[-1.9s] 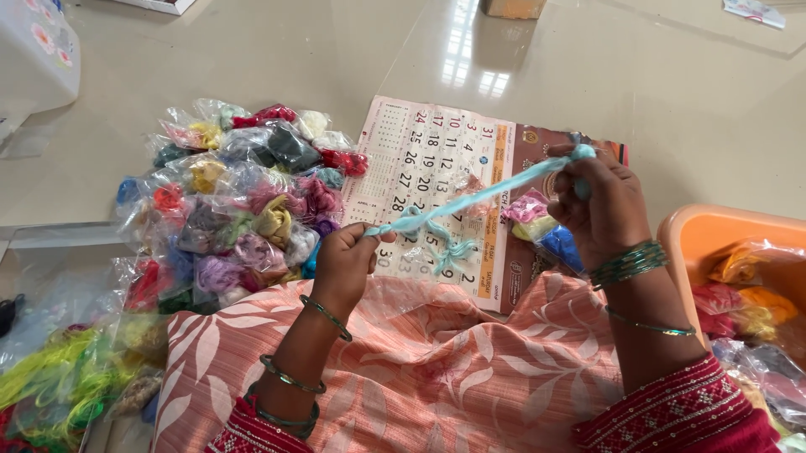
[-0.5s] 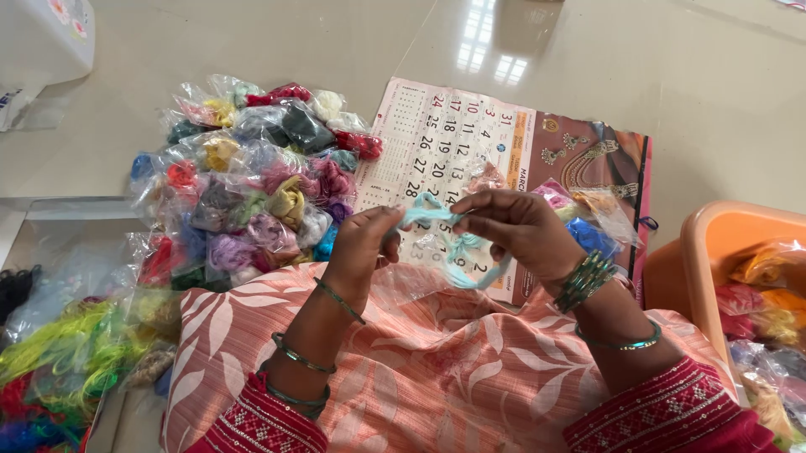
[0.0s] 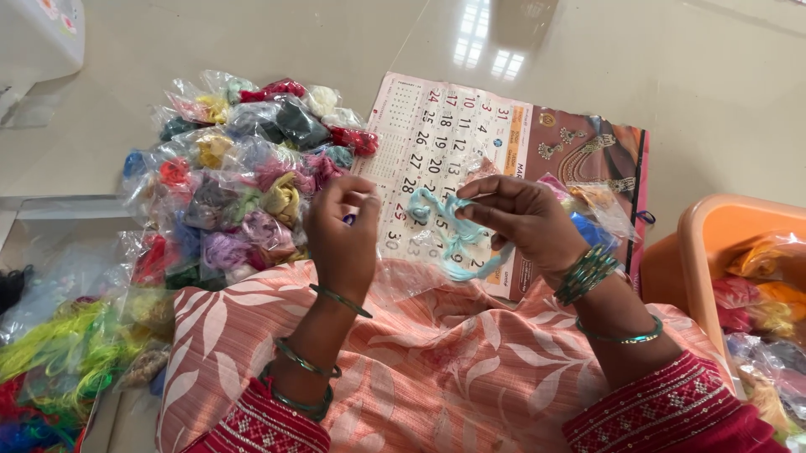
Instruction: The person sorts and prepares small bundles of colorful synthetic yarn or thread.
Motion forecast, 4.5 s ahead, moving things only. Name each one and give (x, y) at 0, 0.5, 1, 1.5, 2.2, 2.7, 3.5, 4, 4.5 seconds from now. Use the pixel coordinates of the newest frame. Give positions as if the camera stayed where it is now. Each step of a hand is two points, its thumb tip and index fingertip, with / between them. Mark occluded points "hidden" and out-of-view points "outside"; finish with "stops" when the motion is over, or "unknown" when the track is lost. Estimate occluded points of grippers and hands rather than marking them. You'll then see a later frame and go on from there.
light blue thread skein: (463, 239) (457, 245) (460, 253) (444, 250) (448, 243) (442, 240) (445, 231) (438, 231) (432, 231)
left hand: (374, 196)/(370, 191) (444, 227)/(433, 214) (431, 224)/(423, 217) (420, 220)/(413, 219) (430, 237)/(422, 235) (429, 230)/(427, 230) (427, 227)/(427, 223) (420, 224)/(421, 224) (430, 226)/(424, 226)
right hand: (473, 212)/(463, 197) (461, 214)/(453, 205) (450, 218)/(442, 216) (451, 220)/(442, 208) (435, 248)/(446, 233) (452, 231)/(446, 211) (461, 217)/(457, 214) (445, 228)/(435, 210) (440, 234)/(431, 216)

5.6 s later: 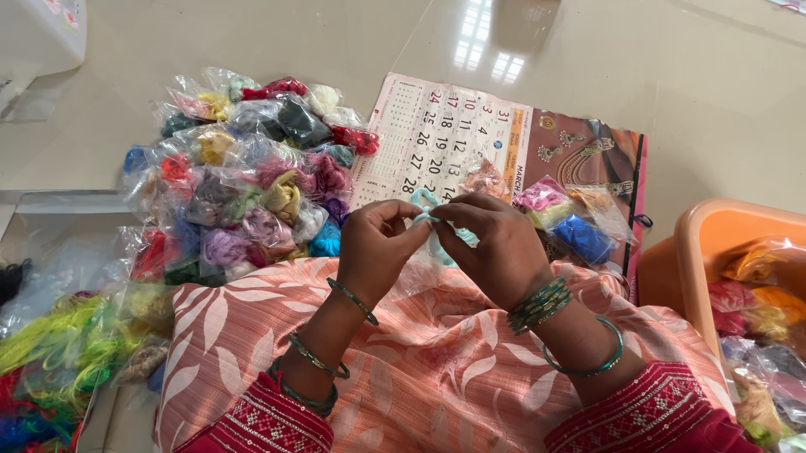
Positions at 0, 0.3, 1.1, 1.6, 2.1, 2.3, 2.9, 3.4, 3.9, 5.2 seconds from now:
light blue thread skein: (436, 235) (432, 234) (435, 229) (454, 224) (424, 232) (443, 226) (499, 199) (513, 196) (582, 185) (512, 186)
left hand: (427, 224)/(423, 221) (419, 218)/(424, 213) (414, 218)/(417, 221) (410, 215)/(415, 214) (405, 211)/(407, 209) (399, 213)/(394, 210) (390, 230)/(385, 228) (384, 240)/(378, 239) (368, 243)/(363, 232) (413, 234)/(421, 231)
right hand: (440, 230)/(436, 213) (446, 228)/(440, 215) (443, 224)/(433, 205) (529, 159)/(495, 145) (421, 284)/(417, 207) (476, 257)/(466, 229) (608, 158)/(599, 152) (664, 125)/(663, 126) (745, 107)/(733, 97) (630, 139)/(626, 137)

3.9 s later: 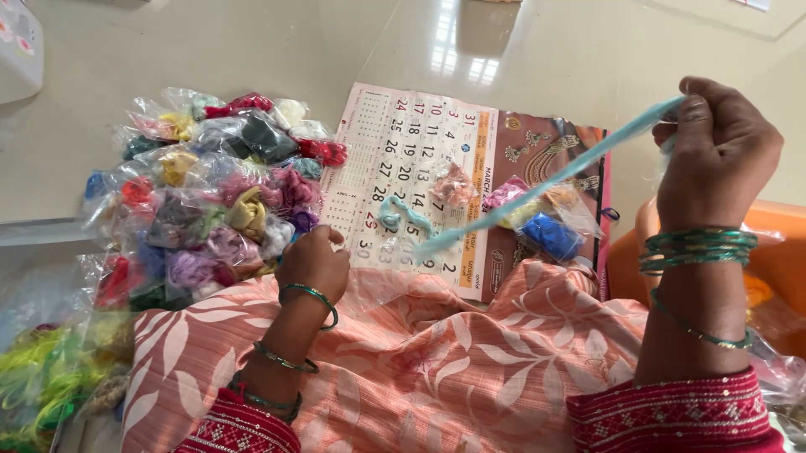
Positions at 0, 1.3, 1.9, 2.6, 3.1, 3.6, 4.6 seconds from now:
light blue thread skein: (554, 179) (472, 185) (579, 193) (440, 305) (482, 257) (478, 216) (478, 216)
peach thread skein: (453, 189) (453, 189) (453, 189) (453, 189) (453, 189) (453, 189) (448, 207)
small clear plastic bag: (453, 186) (453, 186) (453, 186) (453, 186) (453, 186) (453, 186) (447, 206)
left hand: (342, 252)/(337, 241) (384, 240)/(393, 237) (357, 264)/(368, 249) (450, 299)/(461, 306) (468, 337)/(468, 325) (459, 340)/(457, 322) (442, 283)/(397, 253)
right hand: (690, 94)/(678, 85) (584, 132)/(580, 130) (636, 125)/(626, 120) (501, 208)/(488, 208) (508, 190)/(506, 192) (501, 125)/(523, 95) (471, 185)/(472, 186)

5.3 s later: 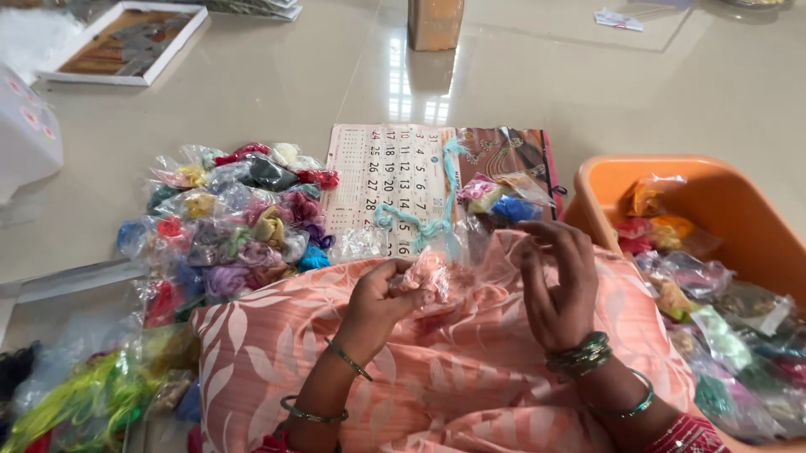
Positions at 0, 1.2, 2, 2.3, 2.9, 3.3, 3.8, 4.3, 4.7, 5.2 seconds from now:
peach thread skein: (428, 274) (449, 300) (450, 306) (459, 304) (522, 270) (483, 282) (468, 289) (472, 284) (466, 286) (464, 285)
small clear plastic bag: (431, 276) (466, 293) (468, 304) (472, 303) (430, 385) stops
left hand: (425, 292)/(424, 267) (430, 295)/(437, 291) (434, 294)/(447, 294) (428, 291)/(442, 295) (424, 336)/(432, 315) (468, 310)/(475, 295) (456, 303)/(460, 290) (464, 308)/(464, 273) (466, 306)/(476, 295) (456, 297)/(454, 269)
right hand: (529, 248)/(527, 225) (506, 294)/(489, 284) (475, 318)/(462, 303) (500, 302)/(493, 297) (548, 257)/(529, 253) (511, 271)/(492, 250) (475, 306)/(472, 269) (480, 311)/(492, 276) (496, 300)/(486, 281) (483, 305)/(474, 286)

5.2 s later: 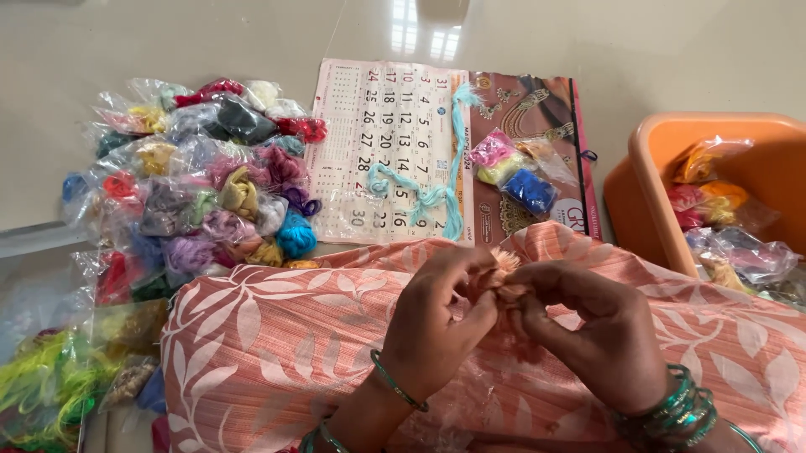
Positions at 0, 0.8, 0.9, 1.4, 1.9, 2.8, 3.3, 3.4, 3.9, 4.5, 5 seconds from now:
peach thread skein: (501, 279) (477, 306) (477, 312) (490, 297) (505, 288) (456, 271) (475, 187) (507, 178) (450, 222) (436, 258) (436, 254)
left hand: (490, 297)/(488, 257) (478, 301)/(476, 316) (478, 304)/(477, 313) (471, 273)/(482, 281) (473, 286)/(487, 270) (454, 263)/(460, 245) (398, 250)/(397, 239) (395, 255)/(389, 227) (435, 251)/(439, 240) (424, 254)/(443, 255) (410, 245)/(409, 224)
right hand: (525, 306)/(514, 279) (496, 333)/(493, 292) (496, 337)/(495, 302) (516, 326)/(502, 266) (536, 302)/(522, 264) (485, 303)/(477, 241) (607, 137)/(594, 118) (573, 160)/(562, 142) (510, 202)/(484, 199) (459, 272)/(434, 235) (455, 260)/(448, 247)

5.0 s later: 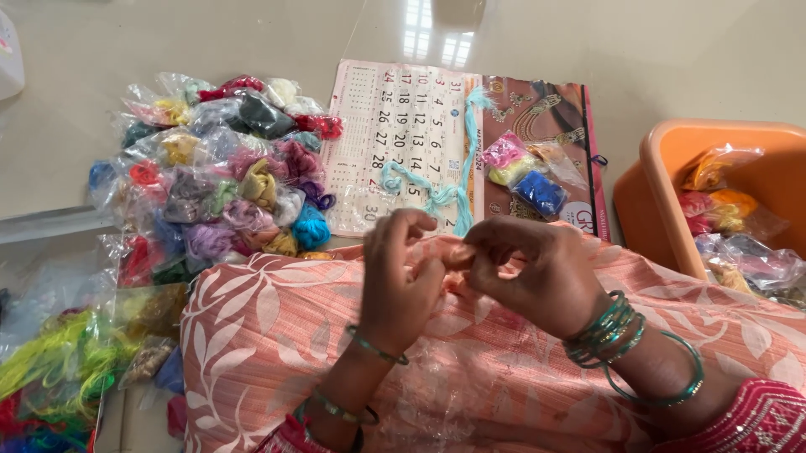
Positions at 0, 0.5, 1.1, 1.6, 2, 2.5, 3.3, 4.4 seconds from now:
peach thread skein: (456, 258) (457, 264) (462, 268) (469, 273) (471, 285) (454, 280) (444, 309) (452, 284)
left hand: (429, 247)/(429, 226) (455, 260)/(449, 245) (457, 266)/(457, 248) (462, 266)/(466, 256) (463, 259)/(463, 266) (462, 279)/(434, 282) (452, 269)/(445, 273) (435, 254)/(444, 258)
right hand: (475, 264)/(468, 251) (468, 265)/(460, 246) (463, 280)/(466, 257) (475, 271)/(473, 255) (480, 259)/(470, 252) (461, 303)/(467, 274) (463, 293)/(450, 256) (468, 282)/(454, 236)

